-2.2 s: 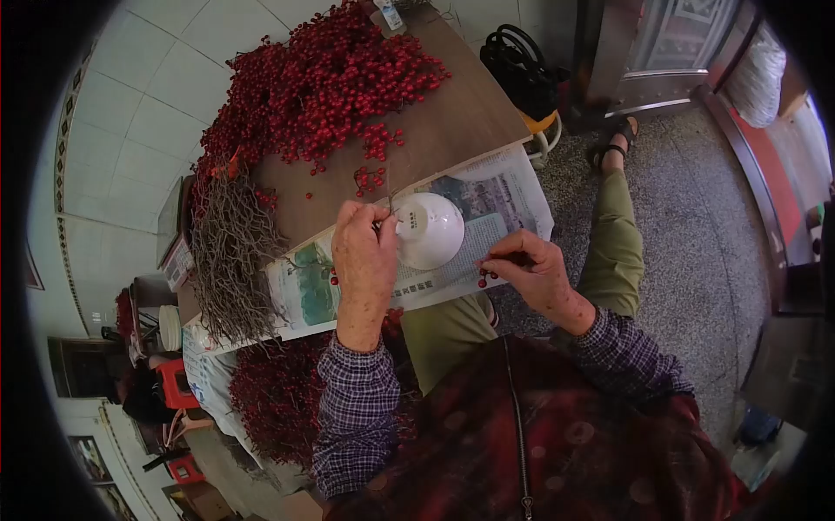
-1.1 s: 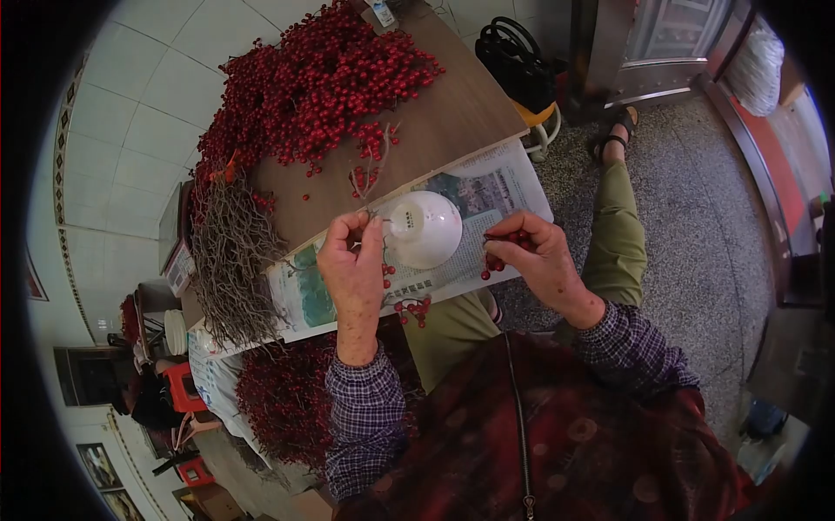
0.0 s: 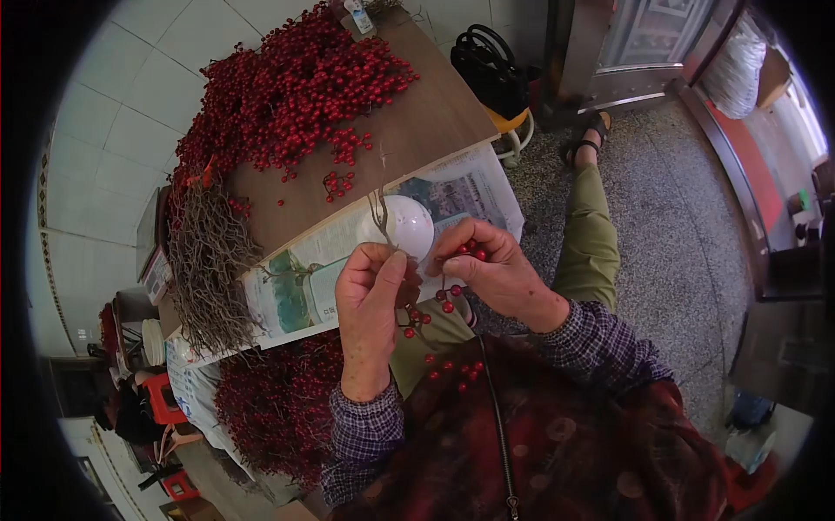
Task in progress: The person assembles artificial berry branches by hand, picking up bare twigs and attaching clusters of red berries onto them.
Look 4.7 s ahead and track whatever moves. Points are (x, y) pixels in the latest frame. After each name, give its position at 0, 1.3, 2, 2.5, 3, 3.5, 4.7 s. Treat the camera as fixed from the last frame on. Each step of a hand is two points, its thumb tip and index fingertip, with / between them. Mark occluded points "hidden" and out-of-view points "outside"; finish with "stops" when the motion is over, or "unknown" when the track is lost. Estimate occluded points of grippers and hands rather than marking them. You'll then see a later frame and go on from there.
brown twig with red berries: (390, 247) (436, 250) (433, 254) (428, 255) (428, 254) (435, 256) (358, 327)
red berry cluster: (457, 276) hidden (475, 274) (474, 280) (472, 282) (481, 277) hidden
left hand: (399, 254)/(397, 260) (439, 267)/(431, 272) (435, 265)/(428, 271) (434, 266)/(432, 269) (434, 269)/(436, 274) (435, 268)/(435, 275) (356, 325)/(361, 315)

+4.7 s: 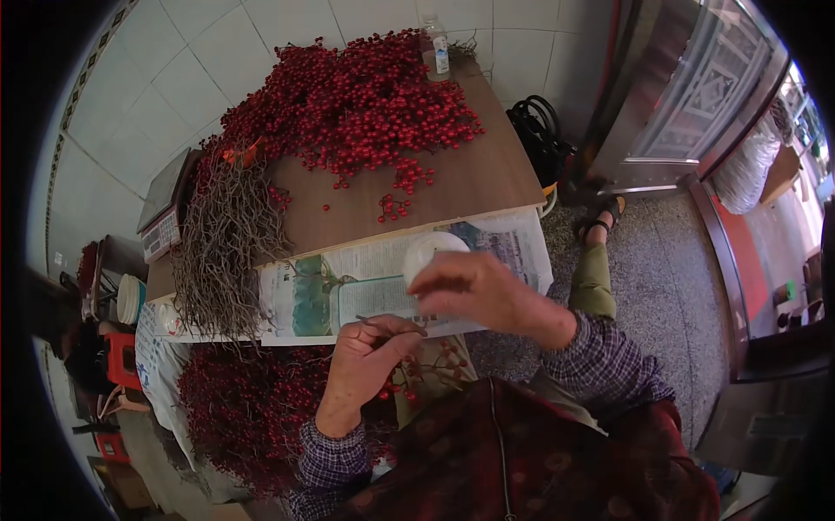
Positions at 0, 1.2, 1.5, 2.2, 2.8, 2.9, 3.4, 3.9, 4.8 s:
brown twig with red berries: (415, 341) (396, 264) (405, 252) (428, 241) (417, 245) (411, 246) (397, 243) (462, 303) (478, 312)
red berry cluster: (393, 207) (515, 283) (515, 293) (519, 298) (521, 286) (524, 287) (529, 284) (531, 295) (538, 302)
left hand: (414, 339)/(421, 331) (420, 263)/(418, 267) (423, 256)/(412, 262) (422, 244)/(418, 242) (427, 258)/(410, 256) (422, 258)/(407, 259) (420, 245)/(407, 251) (492, 308)/(491, 312) (506, 318)/(505, 321)
right hand: (426, 307)/(417, 289) (513, 285)/(524, 281) (503, 297)/(507, 288) (504, 298)/(506, 292) (511, 291)/(513, 282) (511, 291)/(514, 284) (511, 290)/(513, 284) (523, 292)/(518, 290) (533, 306)/(523, 308)

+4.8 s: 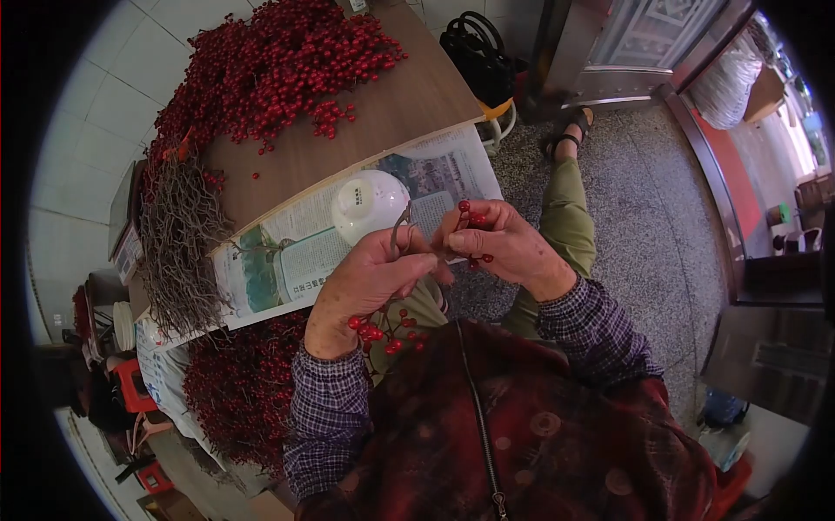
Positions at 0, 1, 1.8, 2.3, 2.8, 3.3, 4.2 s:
brown twig with red berries: (395, 255) (398, 254) (401, 250) (401, 246) (303, 325) (274, 415) hidden
red berry cluster: (471, 232) (469, 232) (472, 224) (476, 220) (313, 263) hidden hidden
left hand: (431, 257)/(432, 260) (432, 255)/(431, 260) (439, 245)/(438, 251) (441, 242)/(444, 248) (298, 309)/(308, 313) (222, 417)/(228, 413) (190, 341)/(188, 340)
right hand: (458, 238)/(448, 243) (452, 241)/(448, 244) (456, 233)/(447, 236) (459, 229)/(452, 234) (416, 223)/(385, 200) (414, 200)/(398, 201) (410, 203)/(395, 203)

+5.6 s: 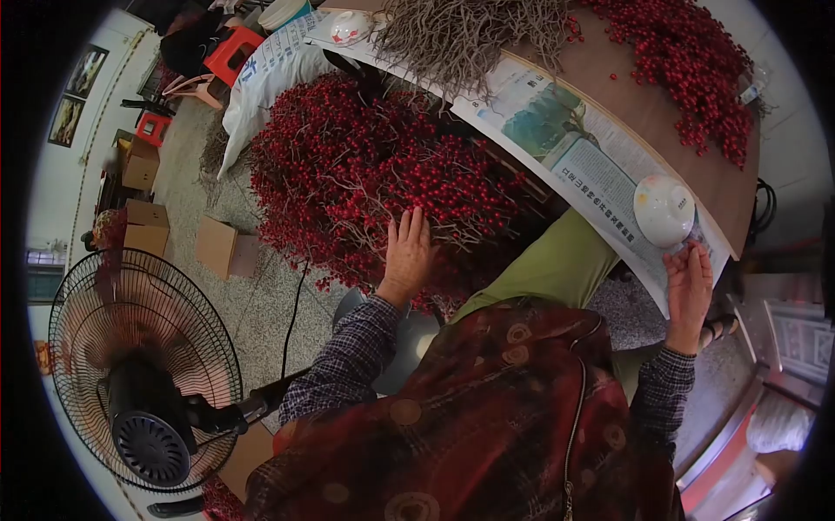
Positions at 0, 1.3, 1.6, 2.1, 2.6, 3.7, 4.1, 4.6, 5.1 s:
bare brown forked twig: hidden (616, 110) (682, 116) (707, 140) (689, 93) (710, 107) (732, 138) (744, 151) (738, 158)
red berry cluster: hidden hidden hidden hidden hidden (732, 218) (744, 240) (736, 267) (733, 260)
red berry cluster: hidden hidden hidden hidden hidden (691, 202) (703, 212) (699, 222) (699, 222)
left hand: (436, 245)/(424, 215) (626, 142)/(621, 153) (689, 190)/(685, 194) (682, 241)/(688, 238) (684, 208)/(683, 207) (708, 194)/(707, 190) (716, 216)/(717, 212) (718, 234)/(719, 230) (716, 243)/(716, 243)
right hand: (698, 253)/(693, 241) (685, 264)/(676, 257) (667, 252)/(655, 248) (690, 248)/(673, 241) (686, 233)/(670, 228) (736, 232)/(744, 226) (745, 255)/(753, 253) (728, 283)/(743, 264) (722, 259)/(731, 242)

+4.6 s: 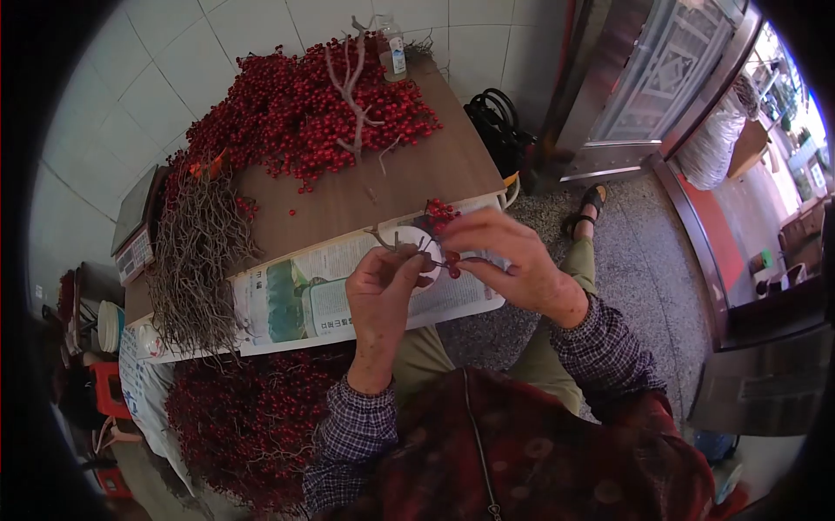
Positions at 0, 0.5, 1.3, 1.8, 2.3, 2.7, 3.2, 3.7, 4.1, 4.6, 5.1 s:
bare brown forked twig: (361, 176) (360, 193) (410, 216) (429, 221) (442, 226) (432, 224) (423, 218) (464, 225) (476, 231) stops
red berry cluster: (450, 260) (448, 254) (469, 255) (474, 255) (476, 253) (475, 253) (470, 258) (488, 262) (496, 261) (494, 262) (499, 270)
left hand: (414, 259)/(414, 252) (419, 268)/(419, 268) (380, 256)/(380, 253) (387, 247)/(383, 240) (397, 250)/(394, 241) (386, 249)/(379, 241) (378, 255)/(372, 254) (450, 284)/(453, 287) (457, 286)/(445, 298) (460, 285)/(446, 297) (465, 283)/(452, 296)
right hand: (464, 274)/(447, 256) (435, 271)/(430, 248) (462, 262)/(453, 251) (466, 261)/(458, 252) (468, 259)/(459, 251) (464, 262)/(459, 251) (461, 266)/(455, 257) (478, 265)/(476, 260) (485, 264)/(482, 261) stops

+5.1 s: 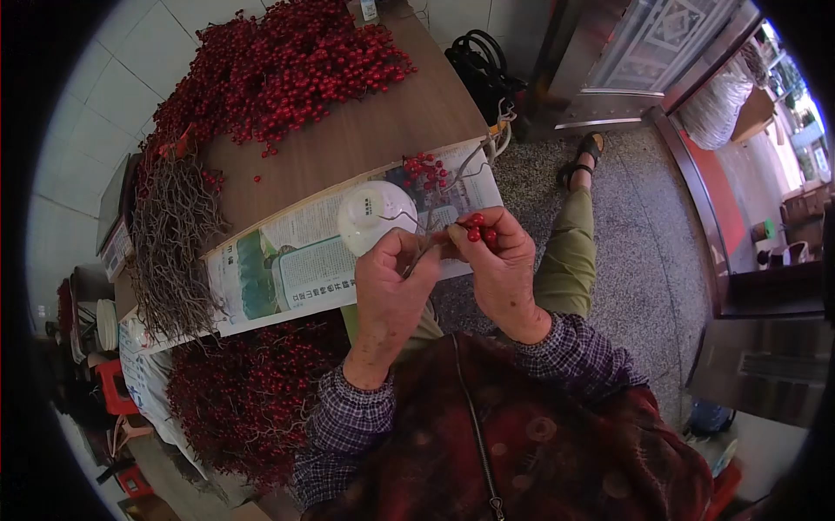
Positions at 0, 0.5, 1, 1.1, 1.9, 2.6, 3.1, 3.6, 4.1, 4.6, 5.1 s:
bare brown forked twig: (446, 186) (445, 181) (443, 178) (443, 176) (433, 167) (561, 153) (499, 166) (273, 292) (258, 272) (282, 149) (270, 137)
red berry cluster: (479, 229) (477, 233) (475, 236) (473, 237) (456, 230) (420, 187) (393, 228) (352, 255) (341, 270) hidden hidden
red berry cluster: (424, 171) (424, 171) (424, 171) (424, 171) (424, 171) (424, 171) (424, 171) (424, 171) (425, 168) (401, 173) (363, 196)
left hand: (436, 247)/(422, 263) (431, 249)/(433, 250) (433, 248)/(431, 252) (433, 249)/(430, 254) (417, 247)/(422, 249) (461, 313)/(460, 287) (454, 261)/(447, 229) (372, 284)/(369, 271) (346, 290)/(343, 281) (322, 225)/(323, 217) (322, 207)/(323, 213)
right hand: (458, 230)/(463, 223) (454, 231)/(461, 227) (449, 233)/(459, 230) (449, 235)/(460, 230) (465, 213)/(461, 187) (524, 162)/(517, 164) (469, 202)/(461, 212) (392, 297)/(387, 265) (407, 181)/(411, 163) (393, 175)/(390, 160) (355, 212)/(337, 174)

